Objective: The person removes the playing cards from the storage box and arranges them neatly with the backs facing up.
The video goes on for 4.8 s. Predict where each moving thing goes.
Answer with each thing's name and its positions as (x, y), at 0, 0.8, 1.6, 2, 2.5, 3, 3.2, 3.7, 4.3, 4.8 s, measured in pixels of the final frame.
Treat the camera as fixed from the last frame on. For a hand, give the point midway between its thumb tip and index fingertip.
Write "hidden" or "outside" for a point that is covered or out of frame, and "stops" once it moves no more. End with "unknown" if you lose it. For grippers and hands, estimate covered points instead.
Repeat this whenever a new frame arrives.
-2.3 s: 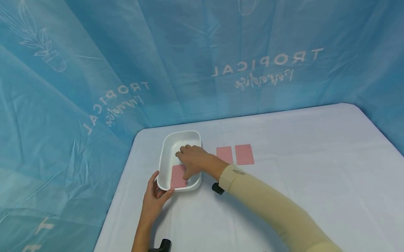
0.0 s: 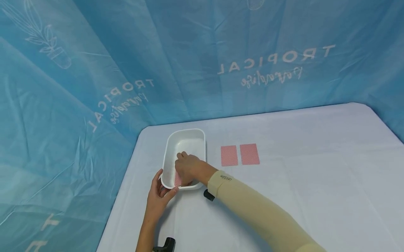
red-backed playing card: (180, 177) (180, 177) (180, 177) (179, 177) (180, 176) (181, 175) (181, 174) (184, 171) (187, 167) (190, 163)
right hand: (182, 179) (182, 180) (183, 181) (183, 180) (183, 179) (183, 178) (183, 177) (185, 172) (186, 168) (190, 163)

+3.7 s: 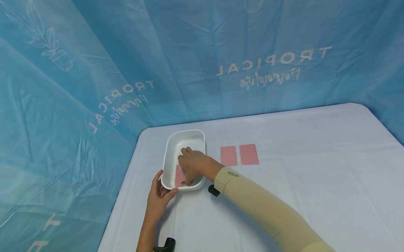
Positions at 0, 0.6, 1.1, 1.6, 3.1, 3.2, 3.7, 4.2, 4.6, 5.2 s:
red-backed playing card: (184, 171) (187, 167) (190, 163) (193, 160) (214, 153) (216, 152) (224, 151) (230, 151) (234, 150) (241, 150)
right hand: (185, 173) (186, 168) (190, 163) (193, 162) (214, 154) (216, 154) (223, 154) (230, 153) (233, 153) (240, 152)

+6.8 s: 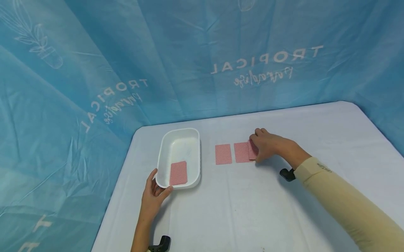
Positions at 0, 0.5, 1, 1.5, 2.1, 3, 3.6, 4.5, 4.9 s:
red-backed playing card: (255, 150) (259, 151) (262, 151) stops
right hand: (254, 151) (258, 152) (260, 152) (257, 150) (244, 144) (224, 147) (214, 148) (198, 152) (192, 158)

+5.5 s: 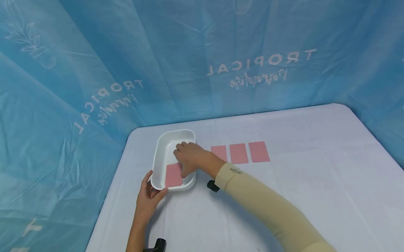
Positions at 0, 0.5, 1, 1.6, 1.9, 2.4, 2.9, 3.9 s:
right hand: (180, 166) (177, 171) (173, 174) (174, 178) stops

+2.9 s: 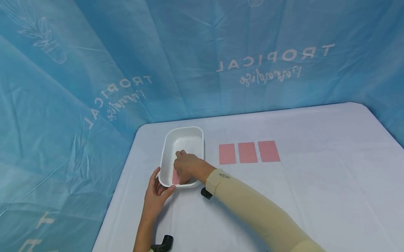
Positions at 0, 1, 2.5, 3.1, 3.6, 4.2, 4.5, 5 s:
red-backed playing card: (179, 174) (180, 172) (185, 165) (191, 157) (190, 155) (198, 151) (202, 150) (214, 149)
right hand: (180, 178) (182, 176) (184, 166) (190, 159) (189, 157) (197, 152) (201, 153) (213, 151)

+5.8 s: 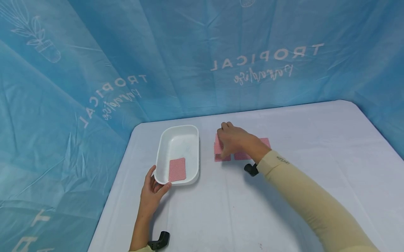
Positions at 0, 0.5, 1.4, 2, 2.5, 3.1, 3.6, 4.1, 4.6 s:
red-backed playing card: (222, 144) (232, 143) (250, 141) (267, 145) (278, 147) (283, 147) stops
right hand: (223, 147) (232, 146) (250, 143) (266, 147) (276, 149) (282, 148) (280, 148) (279, 147) (269, 139)

